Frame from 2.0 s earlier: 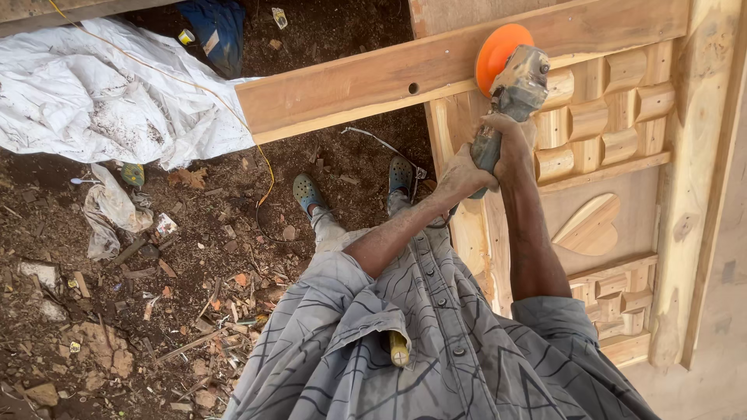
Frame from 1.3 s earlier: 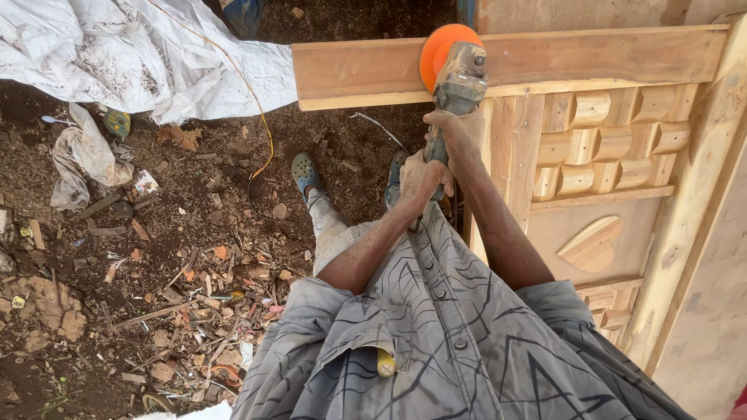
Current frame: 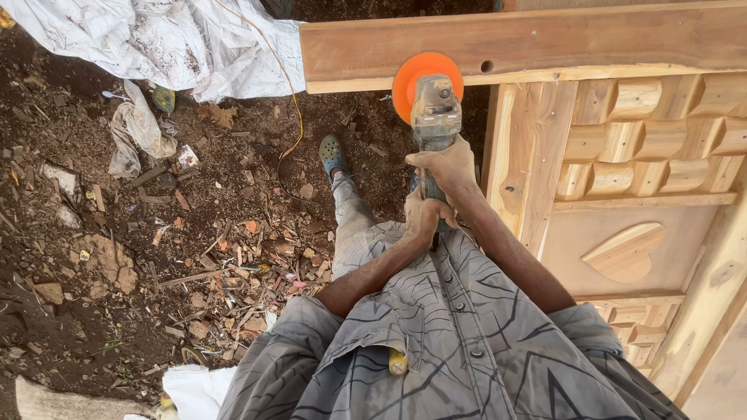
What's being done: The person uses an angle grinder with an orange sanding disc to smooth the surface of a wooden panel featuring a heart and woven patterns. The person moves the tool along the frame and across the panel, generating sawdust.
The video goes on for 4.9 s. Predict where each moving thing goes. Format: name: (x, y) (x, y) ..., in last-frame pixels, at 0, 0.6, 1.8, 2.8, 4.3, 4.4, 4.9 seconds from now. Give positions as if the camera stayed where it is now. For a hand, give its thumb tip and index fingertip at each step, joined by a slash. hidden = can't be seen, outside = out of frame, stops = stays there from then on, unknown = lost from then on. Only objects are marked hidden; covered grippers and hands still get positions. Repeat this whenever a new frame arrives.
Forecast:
angle grinder with orange sanding disc: (435, 126) (560, 111) (548, 87) (347, 147) (576, 202) (500, 169) (466, 116)
left hand: (448, 214)/(447, 192) (536, 201)/(526, 187) (541, 188)/(533, 172) (385, 217)/(384, 206) (533, 278)/(524, 252) (483, 258)/(476, 236) (466, 203)/(465, 187)
right hand: (414, 159)/(427, 143) (530, 130)/(529, 131) (520, 120)/(522, 114) (342, 179)/(351, 153) (546, 213)/(544, 210) (472, 195)/(475, 191) (442, 142)/(446, 136)

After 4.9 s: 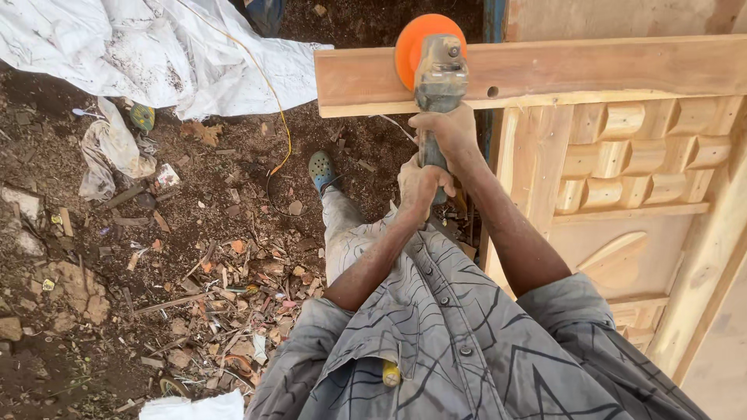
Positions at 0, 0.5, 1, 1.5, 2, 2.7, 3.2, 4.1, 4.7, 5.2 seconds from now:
angle grinder with orange sanding disc: (439, 91) (703, 48) (512, 74) (573, 66) (706, 61) outside (659, 6) (280, 145) (378, 167) (494, 164)
left hand: (447, 183)/(444, 168) (638, 149)/(618, 138) (507, 165)/(509, 153) (554, 158)/(553, 143) (635, 153)/(630, 137) outside/(746, 75) (615, 121)/(610, 116) (334, 212)/(337, 213) (410, 238)/(409, 226) (478, 242)/(469, 226)
right hand: (417, 119)/(420, 114) (659, 68)/(654, 69) (506, 109)/(518, 88) (568, 97)/(572, 84) (688, 78)/(683, 72) outside (640, 43)/(633, 36) (288, 184)/(300, 152) (375, 197)/(384, 174) (470, 187)/(472, 180)

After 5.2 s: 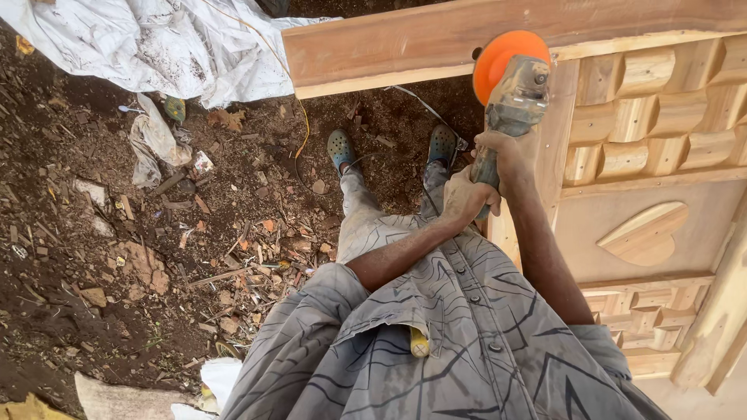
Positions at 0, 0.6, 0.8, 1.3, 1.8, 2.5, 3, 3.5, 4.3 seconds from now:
angle grinder with orange sanding disc: (512, 112) (274, 140) (349, 107) (371, 68) (283, 104) outside outside outside outside
left hand: (493, 202)/(486, 185) (338, 204)/(341, 206) (384, 187)/(382, 173) (396, 159)/(394, 146) (348, 177)/(351, 178) (549, 122)/(544, 106) (558, 95)/(544, 82) outside outside
right hand: (482, 138)/(486, 131) (270, 175)/(294, 141) (333, 141)/(348, 124) (351, 100)/(359, 91) (278, 142)/(300, 102) (496, 23)/(516, 13) outside outside outside

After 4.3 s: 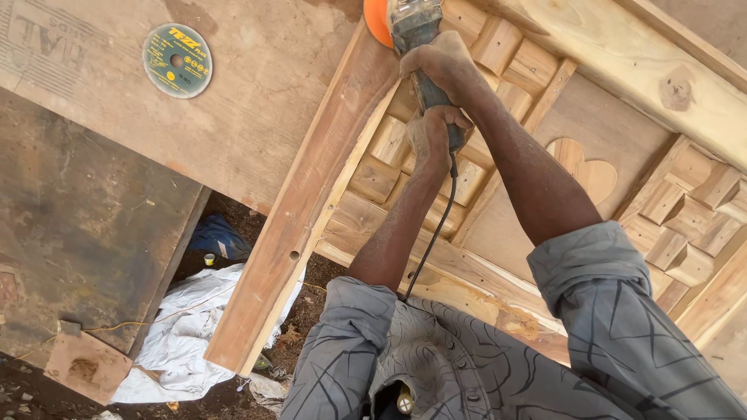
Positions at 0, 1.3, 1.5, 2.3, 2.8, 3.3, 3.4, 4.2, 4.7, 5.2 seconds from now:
angle grinder with orange sanding disc: (417, 28) (394, 8) (397, 14) (356, 124) (349, 137) (385, 29) (388, 26) (335, 164) (323, 202) (418, 49)
left hand: (452, 112)/(460, 119) (424, 104)/(424, 109) (430, 107)/(429, 116) (398, 194)/(399, 200) (402, 211)/(401, 211) (430, 107)/(436, 117) (430, 106)/(436, 112) (390, 226)/(392, 228) (387, 260)/(384, 251) (460, 123)/(460, 130)
right hand: (410, 67)/(413, 69) (385, 54)/(394, 58) (386, 59)/(396, 63) (349, 164)/(360, 157) (349, 176)/(359, 161) (379, 70)/(392, 70) (383, 64)/(395, 66) (335, 202)/(343, 184) (329, 239)/(340, 207) (409, 87)/(411, 87)

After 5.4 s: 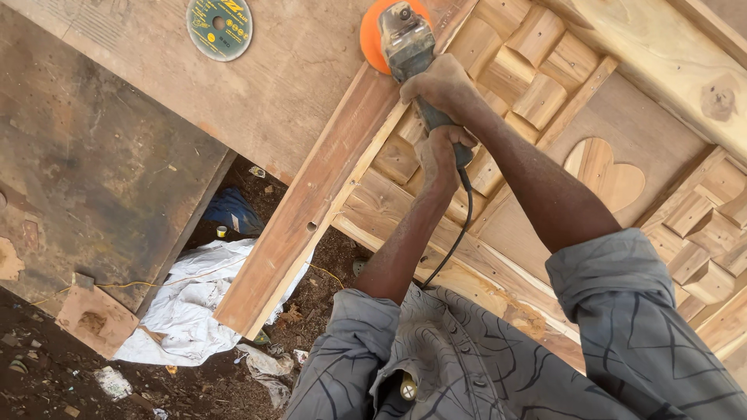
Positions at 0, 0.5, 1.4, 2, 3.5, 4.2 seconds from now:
angle grinder with orange sanding disc: (411, 55) (333, 203) (395, 200) (461, 152) outside (451, 40)
left hand: (462, 135)/(463, 139) (408, 250)/(401, 239) (461, 258)/(450, 247) (516, 221)/(502, 211) (482, 59)/(482, 61) (488, 125)/(496, 131)
right hand: (407, 97)/(418, 96) (346, 235)/(354, 207) (402, 234)/(406, 208) (455, 187)/(460, 168) (432, 15)/(442, 18) (448, 81)/(456, 75)

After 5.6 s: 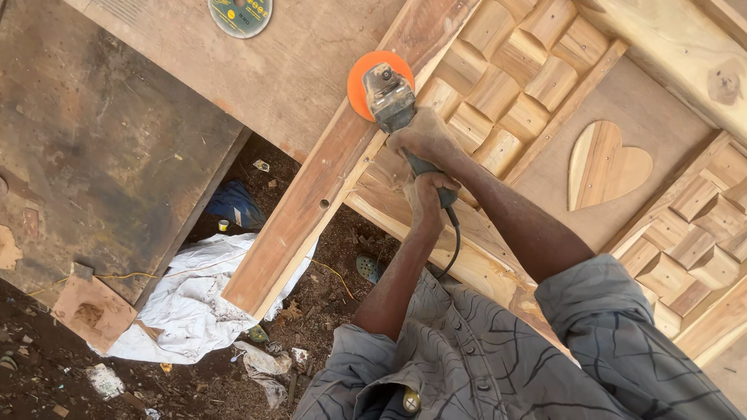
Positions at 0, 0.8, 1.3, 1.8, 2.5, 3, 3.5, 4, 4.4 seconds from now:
angle grinder with orange sanding disc: (393, 108) (385, 249) (529, 369) (492, 350) (512, 357) (479, 333) (414, 283) (564, 356) (571, 368)
left hand: (444, 177)/(452, 183) (404, 314)/(406, 304) outside/(486, 409) (452, 400)/(450, 381) (477, 407)/(478, 392) (449, 390)/(450, 366) (405, 339)/(407, 329) (512, 401)/(508, 385) (517, 414)/(515, 382)
right hand: (395, 145)/(400, 140) (370, 284)/(377, 277) (500, 376)/(501, 369) (463, 366)/(465, 359) (486, 378)/(483, 367) (452, 361)/(456, 350) (392, 314)/(397, 301) (536, 369)/(531, 358) (544, 369)/(539, 361)

